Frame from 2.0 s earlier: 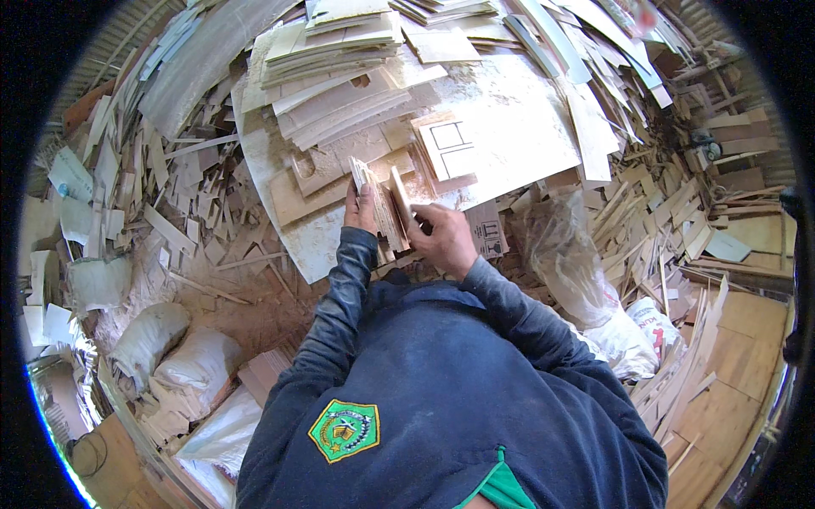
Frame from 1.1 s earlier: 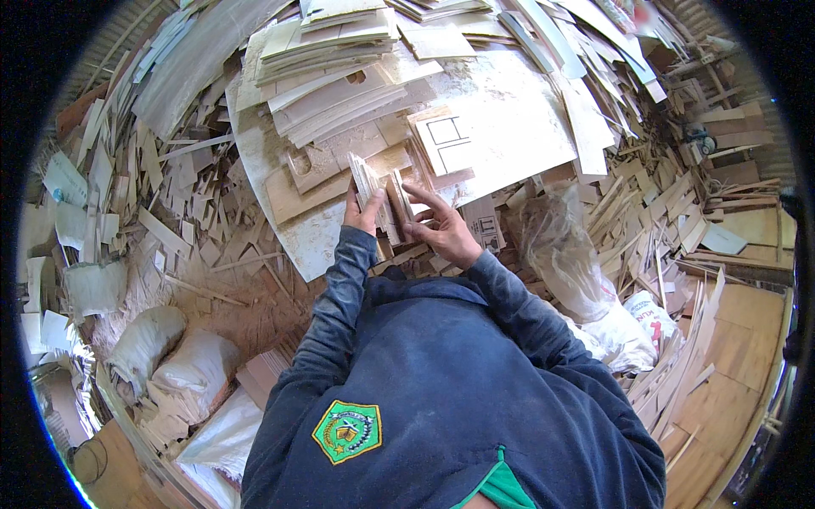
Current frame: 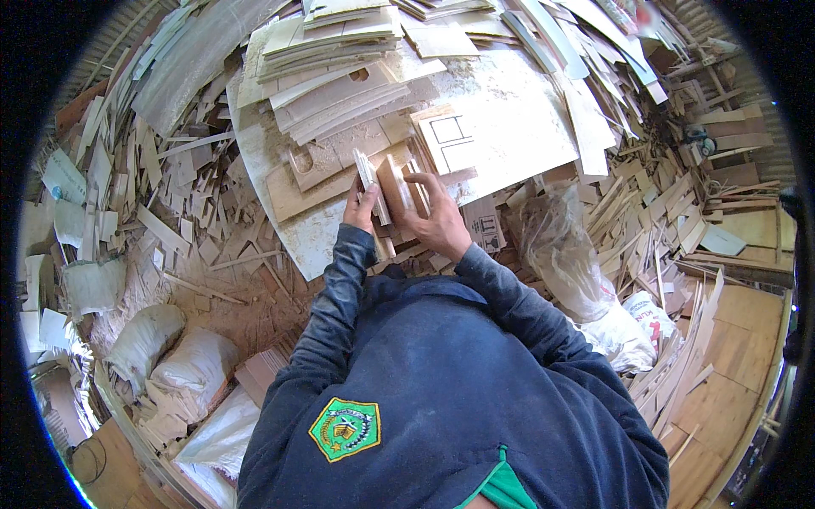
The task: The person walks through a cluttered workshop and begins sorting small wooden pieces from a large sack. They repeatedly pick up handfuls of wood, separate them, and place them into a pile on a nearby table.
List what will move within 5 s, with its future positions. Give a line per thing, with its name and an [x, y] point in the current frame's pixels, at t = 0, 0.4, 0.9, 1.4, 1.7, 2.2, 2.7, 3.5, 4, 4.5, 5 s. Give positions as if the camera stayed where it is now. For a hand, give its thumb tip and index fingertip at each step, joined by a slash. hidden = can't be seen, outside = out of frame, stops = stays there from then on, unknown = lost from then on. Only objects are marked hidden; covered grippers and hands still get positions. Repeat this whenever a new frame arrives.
plywood square with black line drawing: [450, 141] [450, 141] [450, 141] [450, 141] [446, 139] [427, 167] hidden hidden hidden hidden hidden
orange-brown plywood square: hidden hidden hidden hidden hidden [445, 133] [439, 132] [460, 133] [423, 203] hidden hidden
pinkish plywood square: hidden hidden hidden hidden hidden hidden hidden [439, 159] [439, 159] [447, 147] [404, 194]
left hand: [370, 183]/[366, 171] [354, 182]/[376, 180] [352, 189]/[367, 186] [409, 187]/[359, 164] [399, 193]/[355, 171] [383, 175]/[342, 171] [393, 180]/[346, 165] [402, 177]/[353, 163] [404, 183]/[343, 164] [407, 182]/[347, 163] [403, 177]/[336, 161]
right hand: [401, 208]/[413, 184] [387, 212]/[398, 198] [397, 244]/[406, 218] [413, 222]/[409, 207] [438, 164]/[461, 137] [444, 188]/[429, 174] [434, 149]/[456, 127] [464, 152]/[469, 133] [424, 182]/[425, 193] [443, 168]/[462, 141] [407, 209]/[407, 192]

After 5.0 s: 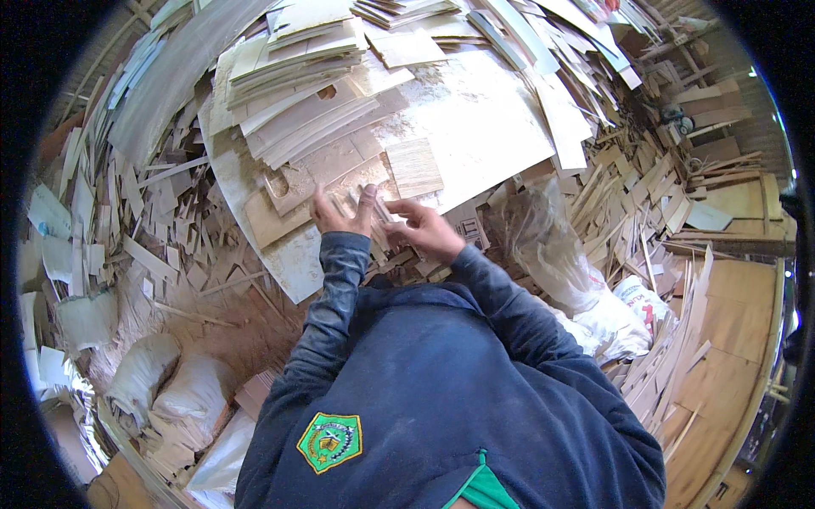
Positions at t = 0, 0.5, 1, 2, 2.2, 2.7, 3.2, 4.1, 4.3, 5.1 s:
stack of small plywood squares: [362, 216] [354, 224] [359, 219] [356, 105] hidden hidden hidden hidden hidden [451, 158]
pinkish plywood square: [381, 210] [374, 215] [371, 212] hidden hidden hidden hidden hidden hidden [452, 146]
pale grained plywood square: [414, 167] [412, 166] [419, 164] hidden hidden hidden hidden hidden hidden [490, 145]
white woven sack of wood pieces: hidden [559, 330] [559, 330] [562, 357] [548, 348] [581, 359] [578, 344] [559, 339] stops
handful of plywood squares: hidden hidden hidden hidden hidden hidden hidden [548, 371] [599, 378] [511, 234]
left hand: [379, 192]/[311, 182] [366, 208]/[298, 190] [341, 213]/[316, 195] [368, 90]/[355, 88] [529, 218]/[531, 199] [595, 332]/[617, 325] [595, 336]/[615, 330] [578, 359]/[594, 347] [572, 370]/[571, 331] [467, 204]/[518, 206]
right hand: [386, 224]/[384, 207] [411, 171]/[436, 154] [415, 179]/[436, 154] [559, 351]/[557, 352] [542, 338]/[543, 330] [564, 352]/[562, 353] [554, 334]/[560, 335] [544, 382]/[557, 380] [594, 388]/[608, 381] [549, 263]/[544, 223]

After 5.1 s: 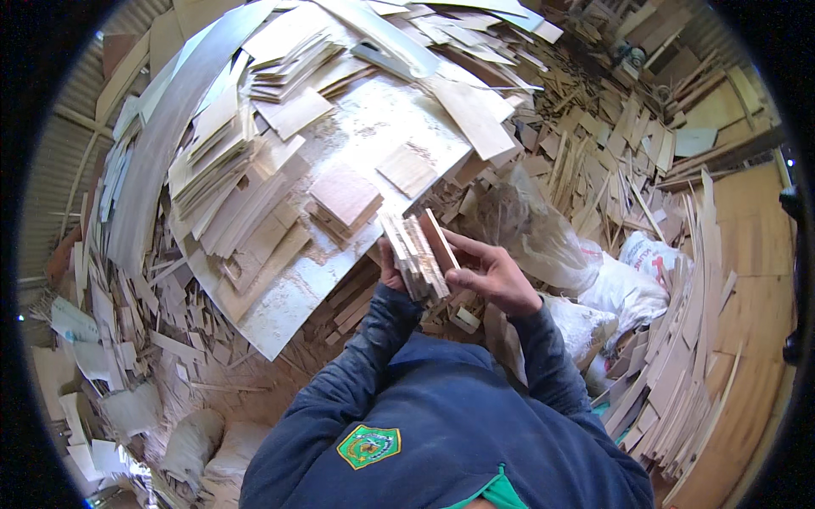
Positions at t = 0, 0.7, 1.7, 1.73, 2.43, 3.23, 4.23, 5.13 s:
handful of plywood squares: [414, 255] [327, 252] [298, 246] [299, 245] [317, 224] [333, 201] [336, 211] [340, 187]
reddish plywood square: [439, 243] [408, 179] [281, 186] [281, 186] [281, 186] [281, 186] [281, 186] hidden
plywood square with black print: hidden hidden hidden hidden hidden [317, 217] [335, 203] [346, 170]
left hand: [368, 240]/[424, 221] [285, 248]/[320, 216] [270, 246]/[299, 211] [272, 244]/[297, 211] [284, 227]/[312, 197] [298, 206]/[333, 189] [294, 193]/[328, 184] [317, 170]/[316, 167]
right hand: [448, 273]/[441, 232] [419, 193]/[445, 172] [317, 279]/[292, 229] [318, 281]/[291, 230] [314, 254]/[307, 215] [337, 235]/[331, 193] [343, 229]/[368, 189] [365, 196]/[376, 186]

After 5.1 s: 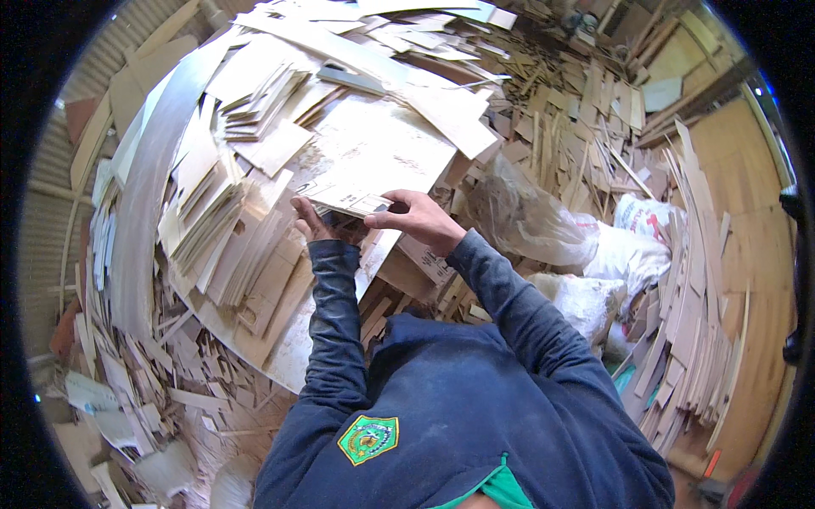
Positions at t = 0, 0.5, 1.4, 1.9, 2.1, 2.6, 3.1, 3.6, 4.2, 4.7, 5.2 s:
white woven sack of wood pieces: [576, 308] [576, 308] [594, 319] [593, 316] [592, 314] [584, 322] [573, 311] stops
plywood square with black print: [344, 197] [567, 222] hidden hidden hidden hidden hidden hidden hidden hidden hidden
yellowish plywood square: hidden hidden hidden hidden hidden [582, 332] [603, 329] [626, 351] [630, 304] [516, 215] [328, 210]
pale plywood square: hidden hidden hidden hidden hidden hidden hidden [623, 333] [591, 297] [343, 322] [320, 347]
left hand: [313, 202]/[309, 199] [297, 215]/[276, 198] [596, 300]/[606, 279] [604, 298]/[629, 282] [611, 291]/[632, 275] [610, 292]/[634, 279] [607, 332]/[614, 310] [622, 347]/[615, 330] [589, 267]/[598, 283] [293, 318]/[349, 273] [274, 351]/[308, 302]
right hand: [370, 219]/[375, 207] [574, 254]/[568, 241] [545, 332]/[551, 321] [585, 321]/[592, 317] [579, 323]/[585, 319] [582, 333]/[586, 328] [604, 341]/[609, 334] [619, 354]/[629, 342] [651, 315]/[632, 297] [545, 205]/[506, 204] [330, 244]/[337, 196]

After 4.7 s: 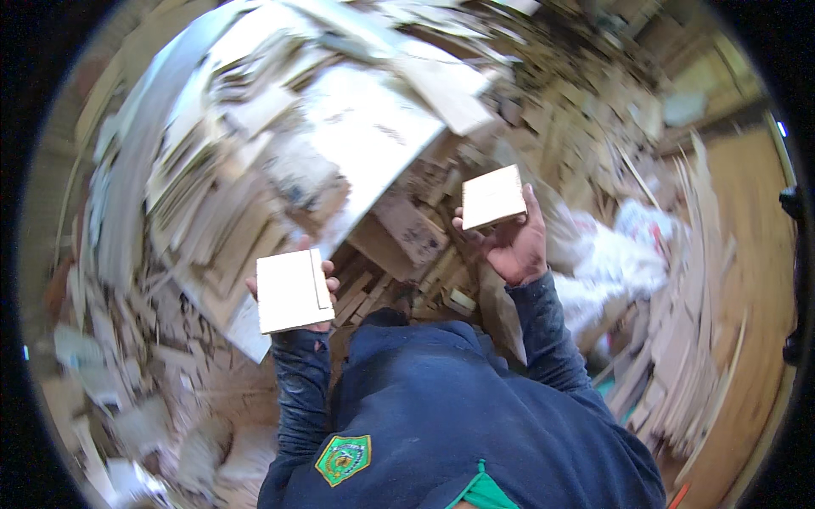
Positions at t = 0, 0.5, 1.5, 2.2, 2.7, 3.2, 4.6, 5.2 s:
yellowish plywood square: [493, 197] [292, 173] hidden hidden hidden hidden [300, 176] [300, 176]
pale plywood square: [294, 290] [272, 313] [572, 331] [574, 317] [581, 312] [569, 308] hidden hidden
handful of plywood squares: hidden hidden hidden hidden [570, 328] [557, 329] [296, 253] [258, 283]
left hand: [245, 281]/[307, 240] [227, 312]/[267, 266] [566, 329]/[577, 305] [569, 314]/[579, 294] [574, 312]/[585, 293] [566, 308]/[567, 299] [312, 289]/[279, 270] [272, 295]/[251, 281]
right hand: [527, 189]/[484, 184] [293, 210]/[306, 161] [554, 315]/[554, 315] [564, 325]/[570, 321] [576, 332]/[584, 326] [557, 338]/[571, 327] [325, 266]/[319, 193] [270, 289]/[262, 261]

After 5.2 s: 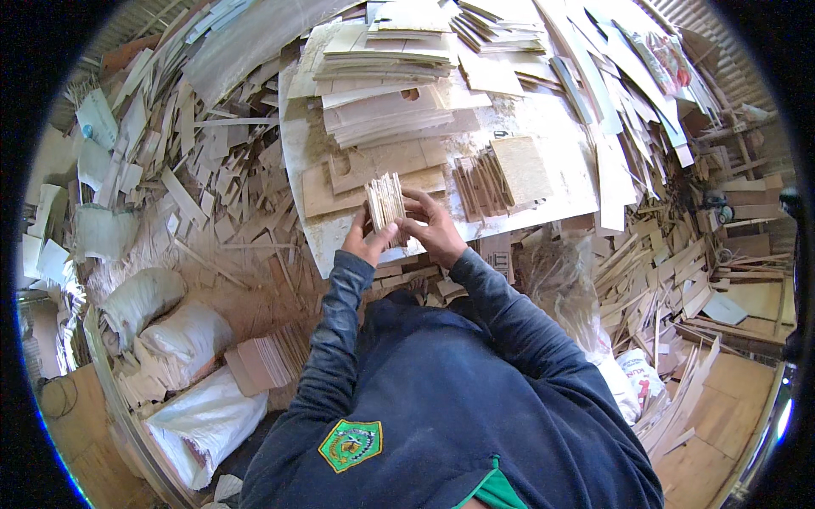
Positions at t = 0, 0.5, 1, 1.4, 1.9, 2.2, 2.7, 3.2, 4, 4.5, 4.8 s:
handful of plywood squares: [386, 207] [387, 210] [380, 211] [369, 209] [364, 214] [369, 217] [480, 259] [583, 360] [567, 336] [570, 301] [573, 275]
plywood square with black stamped symbol: hidden hidden hidden [395, 207] [437, 204] [460, 227] [555, 312] [584, 376] [582, 352] [591, 326] [583, 298]
left hand: [397, 229]/[374, 198] [396, 244]/[360, 187] [369, 197]/[348, 176] [389, 209]/[359, 200] [381, 220]/[323, 194] [373, 228]/[331, 197] [481, 275]/[450, 220] [575, 389]/[579, 324] [579, 348]/[571, 319] [582, 316]/[571, 276] [582, 301]/[571, 258]
right hand: [398, 223]/[402, 191] [399, 221]/[401, 189] [397, 224]/[399, 190] [399, 224]/[402, 196] [457, 217]/[452, 203] [484, 243]/[477, 223] [563, 320]/[558, 299] [581, 388]/[596, 375] [570, 368]/[582, 346] [592, 337]/[590, 301] [565, 318]/[589, 283]

